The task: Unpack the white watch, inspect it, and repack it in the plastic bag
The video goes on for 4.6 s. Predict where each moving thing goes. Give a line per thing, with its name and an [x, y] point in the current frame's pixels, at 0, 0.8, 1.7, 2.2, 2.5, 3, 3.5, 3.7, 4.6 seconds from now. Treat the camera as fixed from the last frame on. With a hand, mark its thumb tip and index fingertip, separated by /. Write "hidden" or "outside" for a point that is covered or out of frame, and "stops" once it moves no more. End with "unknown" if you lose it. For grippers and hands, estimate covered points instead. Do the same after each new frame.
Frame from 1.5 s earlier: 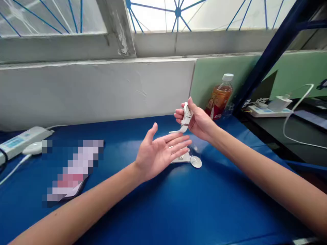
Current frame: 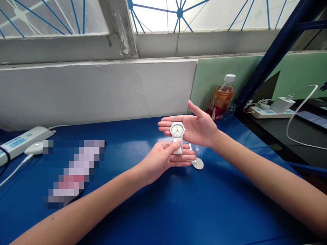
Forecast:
white wristwatch: [177, 135] [183, 139] [197, 144] [195, 145] [195, 146] [194, 147] [190, 147] [190, 147] hidden
clear plastic bag with white card and round tag: [190, 151] [190, 151] [179, 156] [179, 152] [180, 152] [180, 152] [180, 152] [181, 152] [183, 151]
left hand: [182, 140]/[191, 149] [175, 147]/[180, 145] [186, 166]/[185, 148] [182, 160]/[182, 144] stops
right hand: [187, 102]/[163, 120] [196, 140]/[187, 130] [202, 138]/[199, 140] [198, 141]/[196, 142] [197, 145]/[195, 143] [200, 151]/[192, 145] [195, 149]/[192, 145] [201, 147]/[195, 146] [201, 146]/[195, 138]

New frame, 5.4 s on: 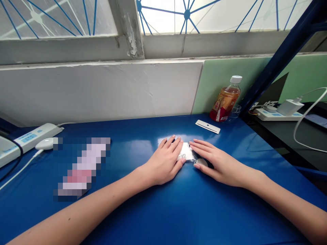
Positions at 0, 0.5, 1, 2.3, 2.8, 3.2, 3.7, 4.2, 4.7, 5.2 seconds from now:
white wristwatch: hidden hidden hidden hidden [192, 141] [188, 146] [187, 150] stops
clear plastic bag with white card and round tag: [185, 152] [186, 152] [186, 153] [185, 152] [190, 144] [188, 152] [188, 155] stops
left hand: [185, 160]/[185, 143] [185, 161]/[186, 144] [185, 160]/[186, 144] [185, 163]/[185, 140] [170, 140]/[176, 135] [180, 150]/[176, 129] [190, 173]/[185, 141] [188, 171]/[185, 142] stops
right hand: [197, 165]/[188, 147] [193, 171]/[187, 149] [192, 169]/[186, 151] [196, 143]/[189, 145] [202, 135]/[201, 136] [194, 136]/[193, 138] [193, 140]/[190, 137] [196, 167]/[188, 136] [198, 171]/[190, 137] [198, 170]/[190, 137]

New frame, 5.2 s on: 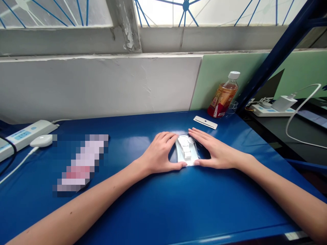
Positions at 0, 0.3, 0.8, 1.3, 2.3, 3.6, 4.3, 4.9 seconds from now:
clear plastic bag with white card and round tag: [186, 150] [187, 150] [186, 150] [183, 145] [182, 146] [187, 143] [184, 146] [183, 146]
left hand: [186, 166]/[181, 139] [185, 165]/[182, 138] [185, 165]/[181, 138] [177, 148]/[178, 139] [178, 158]/[177, 139] [175, 147]/[175, 125] [180, 158]/[179, 138] [179, 158]/[177, 138]
right hand: [195, 164]/[188, 133] [195, 164]/[189, 134] [194, 163]/[188, 135] [195, 150]/[190, 140] [196, 155]/[190, 134] [200, 137]/[199, 136] [197, 160]/[189, 135] unknown

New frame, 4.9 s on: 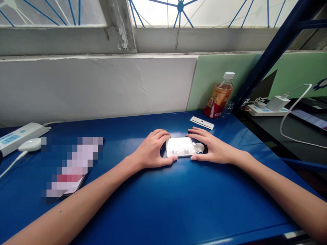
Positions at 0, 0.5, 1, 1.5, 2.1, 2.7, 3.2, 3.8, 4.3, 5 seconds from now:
white wristwatch: hidden hidden hidden hidden hidden hidden hidden [189, 143] [193, 145] [202, 136]
left hand: [176, 160]/[173, 139] [176, 160]/[176, 138] [177, 161]/[178, 140] [178, 160]/[178, 141] [173, 156]/[174, 141] [169, 157]/[177, 139] [177, 159]/[177, 138] [176, 152]/[173, 137] stops

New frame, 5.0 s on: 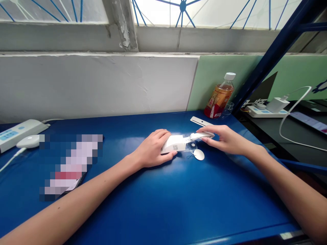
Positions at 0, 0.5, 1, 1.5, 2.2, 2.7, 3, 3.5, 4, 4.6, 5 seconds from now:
white wristwatch: [201, 136] [202, 135] [207, 137] [212, 133] [188, 116] [181, 130] stops
clear plastic bag with white card and round tag: [176, 144] [177, 149] [176, 148] [176, 147] [166, 143] stops
left hand: [175, 153]/[174, 138] [177, 158]/[178, 143] [176, 158]/[176, 142] [176, 158]/[174, 136] [199, 146]/[202, 146] [188, 141]/[199, 150] [187, 142]/[199, 151] [187, 143]/[200, 153] [188, 144]/[200, 156] [187, 142]/[198, 154] [185, 144]/[196, 153]
right hand: [203, 140]/[197, 134] [198, 140]/[200, 138] [206, 127]/[198, 132] [212, 119]/[200, 122] [191, 95]/[177, 93] [180, 118]/[168, 114] [181, 116]/[166, 116] [180, 115]/[166, 118] [183, 112]/[166, 117] [184, 111]/[164, 123] [183, 114]/[164, 123]

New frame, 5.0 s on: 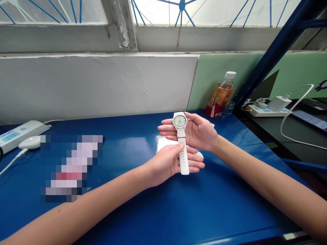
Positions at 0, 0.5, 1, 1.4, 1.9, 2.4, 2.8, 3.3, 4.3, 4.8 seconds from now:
white wristwatch: [181, 132] [187, 130] [185, 130] [184, 130] [183, 132] [181, 130] [181, 130] [182, 130] [189, 124] [183, 125]
left hand: [186, 144]/[196, 153] [190, 141]/[197, 149] [191, 145]/[198, 150] [192, 146]/[201, 150] [191, 148]/[200, 150] [187, 143]/[198, 146] [188, 143]/[199, 151] [186, 144]/[197, 151] [179, 136]/[189, 133] [184, 139]/[188, 132]
right hand: [183, 114]/[164, 123] [185, 108]/[183, 112] [178, 118]/[168, 117] [179, 118]/[168, 114] [183, 110]/[166, 116] [179, 119]/[167, 119] [181, 116]/[168, 118] [194, 100]/[168, 117] [191, 104]/[191, 104] [183, 112]/[173, 116]

